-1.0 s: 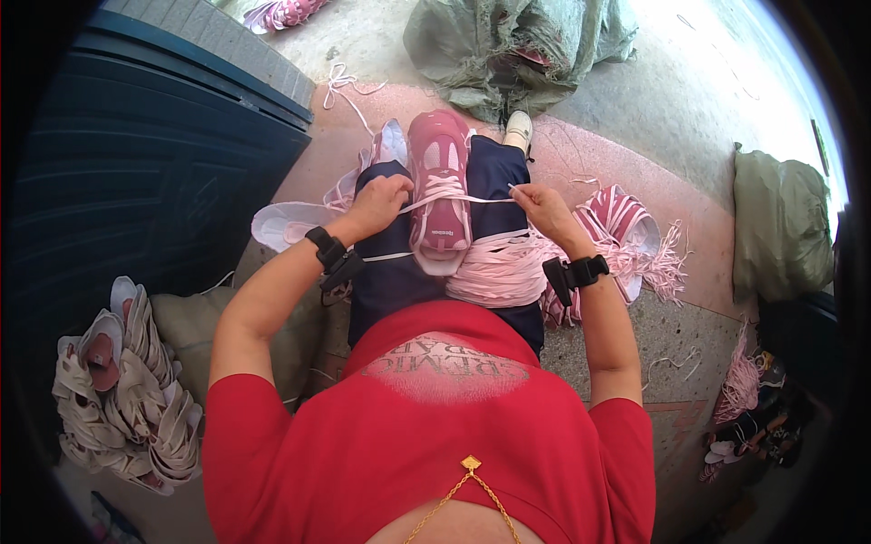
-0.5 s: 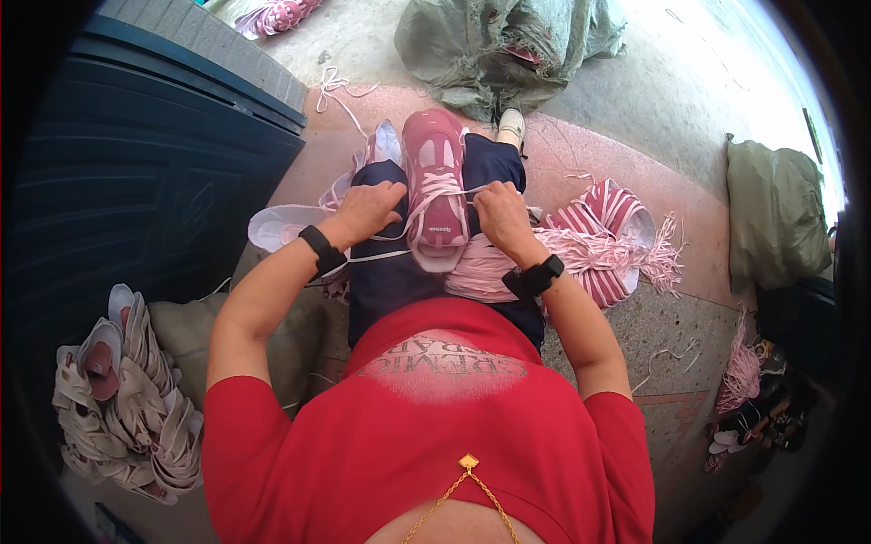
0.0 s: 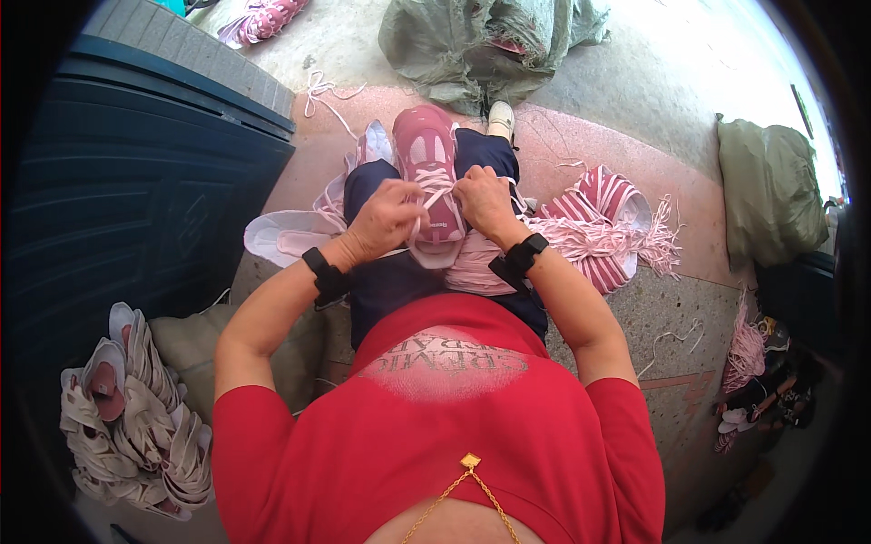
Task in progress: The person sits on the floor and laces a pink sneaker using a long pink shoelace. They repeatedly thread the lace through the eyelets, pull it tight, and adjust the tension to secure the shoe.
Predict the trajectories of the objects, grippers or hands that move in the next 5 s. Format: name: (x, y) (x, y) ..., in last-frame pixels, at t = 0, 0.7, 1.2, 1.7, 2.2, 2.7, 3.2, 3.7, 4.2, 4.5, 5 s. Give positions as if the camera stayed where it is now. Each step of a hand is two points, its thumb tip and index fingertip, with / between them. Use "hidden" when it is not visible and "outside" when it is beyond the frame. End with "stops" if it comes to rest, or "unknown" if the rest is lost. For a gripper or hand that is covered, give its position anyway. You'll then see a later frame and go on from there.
left hand: (407, 211)/(420, 199) (370, 173)/(374, 193) (400, 197)/(398, 196) (405, 195)/(400, 195) (417, 195)/(411, 193) (413, 204)/(416, 199) (428, 186)/(426, 181) (428, 197)/(418, 196) (428, 196)/(427, 201) (426, 195)/(424, 184) (435, 197)/(435, 182)
right hand: (457, 193)/(460, 194) (466, 197)/(464, 193) (456, 201)/(455, 197) (451, 198)/(453, 196) (453, 197)/(453, 195) (452, 198)/(451, 195) (456, 172)/(457, 167) (460, 183)/(458, 180) (452, 197)/(448, 193) (451, 198)/(447, 190) (448, 196)/(443, 188)

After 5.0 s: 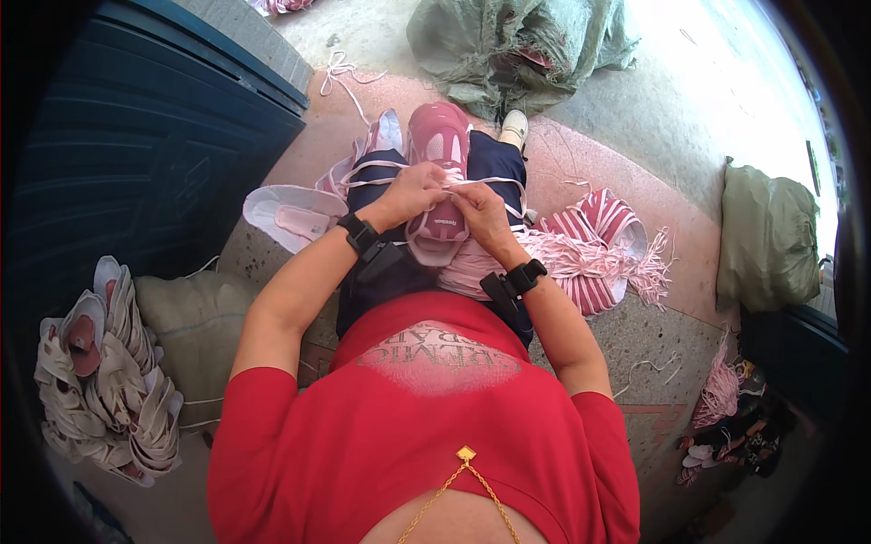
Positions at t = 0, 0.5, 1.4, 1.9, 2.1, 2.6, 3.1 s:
left hand: (442, 196)/(444, 180) (446, 206)/(452, 192) (430, 222)/(440, 216) (423, 197)/(432, 183) (438, 196)/(442, 175) (185, 154)/(182, 151) (136, 147)/(142, 144)
right hand: (455, 196)/(452, 187) (478, 198)/(472, 195) (453, 196)/(460, 199) (447, 198)/(443, 189) (456, 196)/(449, 185) (476, 174)/(474, 168) (454, 217)/(437, 204)

